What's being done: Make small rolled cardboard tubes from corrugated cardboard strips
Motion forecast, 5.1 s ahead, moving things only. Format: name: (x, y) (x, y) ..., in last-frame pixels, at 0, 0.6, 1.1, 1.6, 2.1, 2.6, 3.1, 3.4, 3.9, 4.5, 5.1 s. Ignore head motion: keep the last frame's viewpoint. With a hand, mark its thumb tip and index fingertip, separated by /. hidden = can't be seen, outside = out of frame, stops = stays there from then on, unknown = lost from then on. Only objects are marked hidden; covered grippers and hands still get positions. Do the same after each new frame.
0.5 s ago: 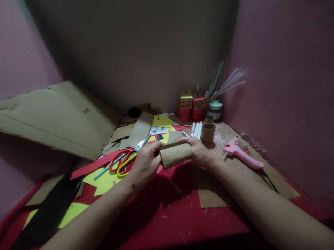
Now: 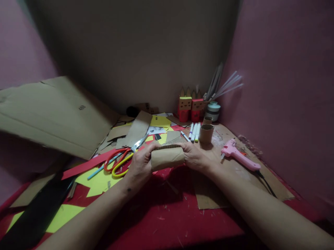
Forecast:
rolled corrugated cardboard tube: (168, 157) (168, 155) (171, 160) (168, 163) (164, 168) (167, 168) (167, 175) (165, 174) (164, 170) (161, 162) (165, 161)
left hand: (165, 158)/(166, 152) (164, 160)/(165, 156) (161, 161)/(164, 162) unknown
right hand: (168, 157)/(161, 155) (170, 157)/(166, 161) (171, 159)/(168, 154) (168, 166)/(161, 154) (156, 188)/(153, 163) (162, 179)/(154, 163) (164, 195)/(153, 168) (164, 185)/(153, 167) (163, 179)/(156, 162) (174, 139)/(170, 142) (169, 150)/(173, 155)

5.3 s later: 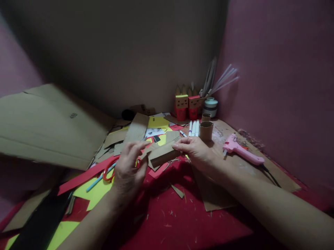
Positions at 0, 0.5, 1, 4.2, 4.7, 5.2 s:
rolled corrugated cardboard tube: (163, 155) (162, 151) (162, 148) (166, 153) (167, 153) (166, 151)
pink hot glue gun: (241, 150) (241, 150) (237, 146) hidden (214, 177) (227, 161)
left hand: (145, 155)/(150, 148) (161, 155)/(165, 152) (162, 154)/(166, 150) (167, 161)/(175, 158) (166, 160)/(173, 156) (164, 158)/(170, 152)
right hand: (172, 146)/(176, 150) (173, 145)/(176, 149) (230, 150)/(227, 140) unknown

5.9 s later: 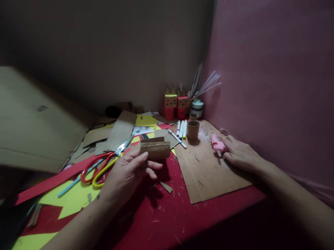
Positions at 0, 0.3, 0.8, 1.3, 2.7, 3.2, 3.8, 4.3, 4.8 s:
rolled corrugated cardboard tube: (155, 149) (160, 149) (164, 158) (163, 168) (162, 174) (160, 156) stops
pink hot glue gun: (219, 145) (221, 147) (224, 149) stops
left hand: (153, 154)/(158, 150) (154, 156)/(163, 153) (157, 158)/(162, 165) (158, 164)/(158, 174) (157, 161)/(163, 169) (152, 153)/(157, 162) (155, 153)/(160, 153) (157, 154)/(160, 152) (154, 152)/(156, 153)
right hand: (224, 149)/(218, 135) (204, 145)/(198, 140) (168, 154)/(161, 151) (179, 163)/(158, 156) (177, 169)/(155, 164) (176, 145)/(176, 150) (169, 154)/(164, 156) (169, 155)/(170, 157) (168, 157)/(169, 160)

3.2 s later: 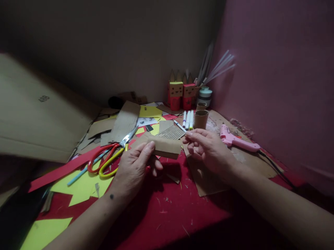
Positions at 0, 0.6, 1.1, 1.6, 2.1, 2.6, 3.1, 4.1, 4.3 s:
rolled corrugated cardboard tube: (166, 147) (165, 145) (167, 144) (166, 146) (164, 145) (172, 138) (170, 141) (182, 160) (180, 158)
left hand: (157, 144)/(163, 154) (161, 144)/(166, 144) (163, 145)/(166, 143) (159, 143)/(162, 144) (165, 148)/(165, 144) (154, 143)/(153, 138) (159, 149)/(157, 141) (172, 176)/(180, 179) (175, 173)/(184, 175)
right hand: (184, 136)/(184, 141) (176, 145)/(171, 147) (176, 146)/(177, 148) (175, 148)/(175, 151) (176, 147)/(173, 147) (182, 140)/(179, 139) (183, 142)/(181, 139) (177, 188)/(167, 165) (177, 179)/(169, 164)

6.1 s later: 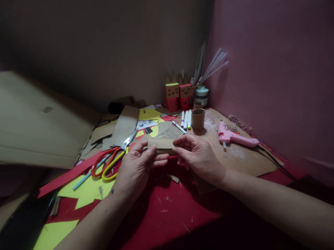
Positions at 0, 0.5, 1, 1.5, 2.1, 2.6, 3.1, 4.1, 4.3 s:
rolled corrugated cardboard tube: (161, 145) (161, 146) (161, 147) (160, 148) (163, 145) (163, 146) (164, 151) (174, 153) (171, 151)
left hand: (158, 146)/(158, 141) (158, 146)/(158, 141) (158, 145)/(158, 142) (156, 144)/(157, 142) (157, 146)/(157, 141) (167, 157)/(167, 156) (169, 169)/(177, 158) (174, 198)/(187, 172) (174, 184)/(180, 164)

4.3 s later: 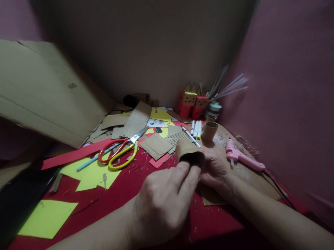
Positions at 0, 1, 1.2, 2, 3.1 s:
rolled corrugated cardboard tube: (189, 153) (181, 147) (181, 149) (181, 147) (180, 152)
left hand: (192, 186)/(201, 167) (169, 152)/(172, 145) (169, 154)/(172, 144) (184, 161)/(184, 147) (187, 168)/(190, 155)
right hand: (193, 155)/(188, 149) (191, 166)/(186, 142) (190, 165)/(186, 142) (190, 150)/(189, 149) (188, 152)/(188, 152)

